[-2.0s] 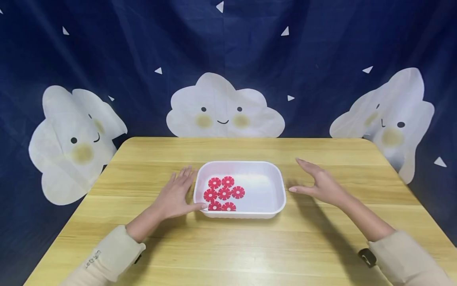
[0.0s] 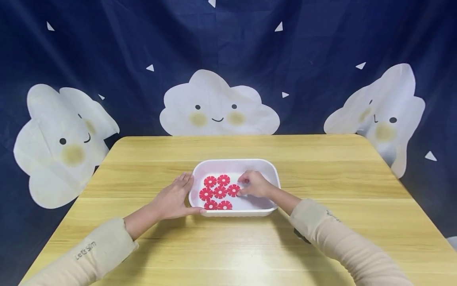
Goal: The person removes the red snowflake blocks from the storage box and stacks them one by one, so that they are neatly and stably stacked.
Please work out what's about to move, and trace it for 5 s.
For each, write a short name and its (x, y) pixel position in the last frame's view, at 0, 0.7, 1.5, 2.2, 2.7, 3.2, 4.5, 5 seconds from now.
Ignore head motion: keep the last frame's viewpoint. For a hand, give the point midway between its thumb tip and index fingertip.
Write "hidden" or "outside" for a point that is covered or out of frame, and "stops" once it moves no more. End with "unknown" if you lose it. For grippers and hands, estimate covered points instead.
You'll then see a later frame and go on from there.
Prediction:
red snowflake block: (233, 191) (234, 190) (241, 190) (258, 185) (274, 181) (289, 178) (298, 193) (298, 193)
right hand: (237, 190) (236, 192) (243, 190) (260, 186) (277, 182) (293, 180) (302, 196) (301, 197)

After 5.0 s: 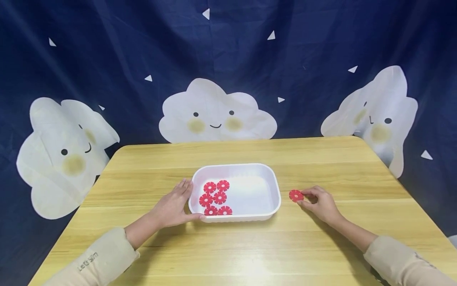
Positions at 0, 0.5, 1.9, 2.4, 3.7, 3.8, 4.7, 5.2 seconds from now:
red snowflake block: (223, 186) (223, 186) (223, 186) (223, 186) (223, 186) (223, 186) (230, 189) (240, 187)
right hand: (300, 199) (304, 182) (252, 174) (234, 176) (225, 189) (225, 190) (231, 190) (242, 188)

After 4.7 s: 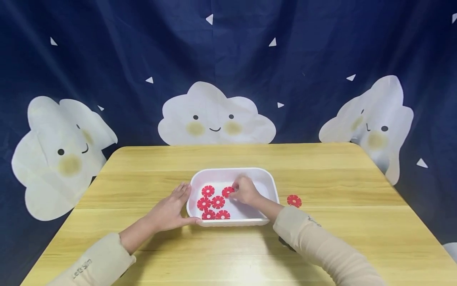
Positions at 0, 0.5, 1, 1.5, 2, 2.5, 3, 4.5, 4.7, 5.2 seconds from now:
red snowflake block: (228, 192) (239, 191) (243, 188) (255, 185) (270, 184) (283, 186) (290, 193) (294, 201) stops
right hand: (229, 193) (240, 192) (246, 189) (257, 186) (273, 187) (288, 189) (296, 198) (298, 205) stops

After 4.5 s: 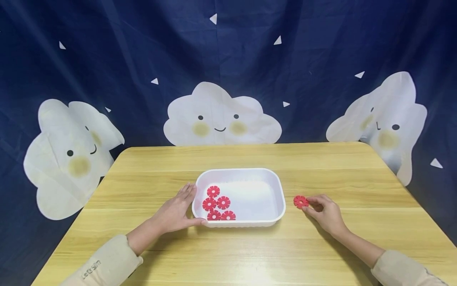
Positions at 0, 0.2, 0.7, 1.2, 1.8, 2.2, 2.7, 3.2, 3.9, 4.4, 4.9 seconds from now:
red snowflake block: (224, 203) (224, 203) (224, 203) (224, 203) (224, 203) (224, 203) (224, 203) (224, 203) (223, 203) (226, 203) (236, 204)
right hand: (304, 206) (304, 206) (304, 205) (308, 193) (278, 185) (252, 185) (229, 191) (222, 196) (225, 204) (228, 204) (237, 204)

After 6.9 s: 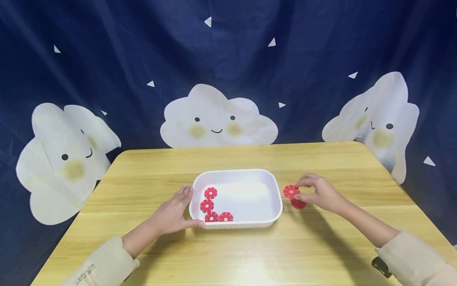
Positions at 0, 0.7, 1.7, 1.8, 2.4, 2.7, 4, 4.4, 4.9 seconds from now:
red snowflake block: (291, 191) (297, 200) stops
right hand: (295, 194) (302, 203) (302, 204) (302, 204) (301, 205) (302, 204) (267, 184) (246, 188) (229, 198)

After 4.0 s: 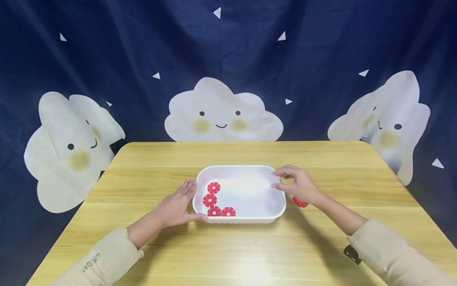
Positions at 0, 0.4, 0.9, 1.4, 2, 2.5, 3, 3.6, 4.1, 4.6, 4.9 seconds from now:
red snowflake block: (228, 213) (228, 213) (228, 213) (228, 213) (228, 212) (229, 211) (242, 206) (258, 193) (276, 189) (293, 190) (298, 196)
right hand: (272, 181) (251, 185) (233, 194) (231, 210) (232, 213) (232, 212) (245, 205) (261, 194) (281, 191) (300, 192) (305, 198)

